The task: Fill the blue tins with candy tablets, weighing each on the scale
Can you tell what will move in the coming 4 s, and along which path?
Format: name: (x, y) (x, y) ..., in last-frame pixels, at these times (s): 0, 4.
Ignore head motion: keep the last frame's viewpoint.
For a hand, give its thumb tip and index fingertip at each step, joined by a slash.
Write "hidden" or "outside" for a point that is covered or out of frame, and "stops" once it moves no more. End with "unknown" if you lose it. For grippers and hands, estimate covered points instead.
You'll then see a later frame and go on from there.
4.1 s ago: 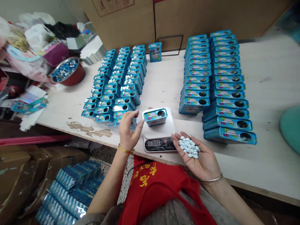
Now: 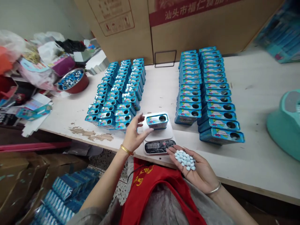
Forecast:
left hand: (153, 130)/(145, 115) (158, 129)/(159, 119)

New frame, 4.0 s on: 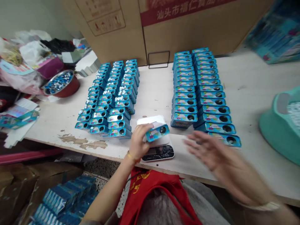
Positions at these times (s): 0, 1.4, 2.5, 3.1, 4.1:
blue candy tin: (157, 133) (151, 132) stops
small handful of pale candy tablets: hidden (172, 163) (176, 171) hidden (188, 162)
left hand: (154, 137)/(155, 127) (166, 170)/(165, 159) (172, 172)/(176, 167) (182, 175)/(181, 172) (152, 131)/(151, 125)

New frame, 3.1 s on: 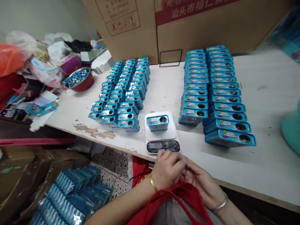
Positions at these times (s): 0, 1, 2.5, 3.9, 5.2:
blue candy tin: (158, 122) (159, 123) (159, 121) (158, 123) (197, 122)
left hand: (185, 167)/(185, 164) (159, 120)/(158, 115) (157, 124)/(156, 112) (150, 127)/(149, 116) (193, 127)/(195, 113)
right hand: (182, 160)/(179, 153) (193, 153)/(188, 147) (196, 151)/(190, 147) (190, 147)/(184, 146) (189, 132)/(188, 141)

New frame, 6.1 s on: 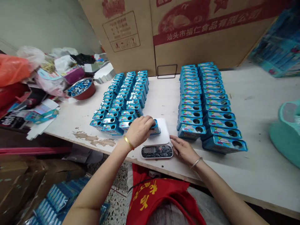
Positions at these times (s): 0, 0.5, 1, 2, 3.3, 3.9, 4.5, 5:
small handful of pale candy tablets: hidden hidden hidden hidden (177, 152) (181, 163) (170, 143) (168, 141)
left hand: (155, 130)/(153, 126) (140, 130)/(139, 126) (135, 140)/(135, 138) (150, 139)/(155, 140) (145, 138)/(141, 129) (181, 170)/(179, 172) (156, 131)/(153, 122) (154, 139)/(158, 137)
right hand: (170, 139)/(166, 138) (181, 151)/(178, 149) (177, 151)/(178, 152) (162, 135)/(159, 133) (177, 146)/(170, 141) (177, 157)/(171, 150) (170, 135)/(165, 132) (167, 133)/(165, 130)

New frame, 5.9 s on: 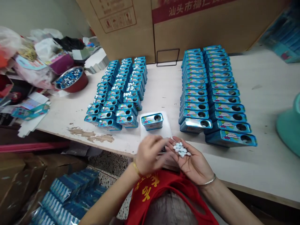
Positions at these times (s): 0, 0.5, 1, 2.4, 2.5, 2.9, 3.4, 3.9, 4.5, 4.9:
blue candy tin: (152, 121) (152, 121) (152, 121) (152, 121) (152, 121) (152, 121) (154, 119) (202, 136) (196, 135) (196, 135)
small handful of pale candy tablets: (181, 150) (186, 161) (178, 150) (188, 163) (188, 164) (180, 152) (181, 153) (191, 161) (183, 159) (188, 163)
left hand: (169, 152)/(169, 139) (182, 164)/(181, 163) (172, 148)/(175, 145) (185, 169)/(184, 169) (185, 167)/(185, 167) (160, 119)/(160, 119) (164, 129)/(159, 110) (205, 140)/(213, 131) (125, 126)/(128, 122) (132, 126)/(132, 124)
right hand: (180, 142)/(174, 137) (181, 154)/(177, 149) (175, 142)/(172, 138) (182, 156)/(178, 151) (182, 156)/(177, 150) (178, 145)/(173, 141) (178, 145)/(175, 144) (185, 153)/(185, 152) (177, 155)/(174, 151) (182, 156)/(178, 153)

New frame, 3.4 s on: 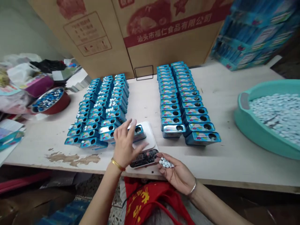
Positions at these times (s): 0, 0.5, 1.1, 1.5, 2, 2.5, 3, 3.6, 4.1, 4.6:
blue candy tin: (136, 133) (182, 143) (177, 140) stops
blue candy tin: (108, 137) (108, 137) (110, 141) (111, 139) (139, 134) (139, 135) (139, 135) (137, 136) (135, 137) (135, 133)
small handful of pale candy tablets: (165, 163) (175, 169) (169, 169) (173, 172) (177, 171) (175, 177) (167, 173) (149, 147) (148, 145) (158, 152)
left hand: (146, 142)/(139, 124) (183, 147)/(187, 137) (110, 144)/(113, 140) (115, 144)/(116, 142) (144, 139)/(142, 128) (117, 166)/(116, 163) (125, 159)/(122, 151) (135, 143)/(141, 140) (133, 142)/(132, 134) (136, 141)/(129, 127)
right hand: (162, 156)/(158, 154) (169, 163)/(169, 161) (163, 166)/(160, 162) (167, 166)/(164, 163) (171, 163)/(168, 162) (171, 170)/(166, 168) (162, 165)/(157, 165) (147, 138)/(144, 138) (144, 136)/(143, 138) (155, 144)/(151, 144)

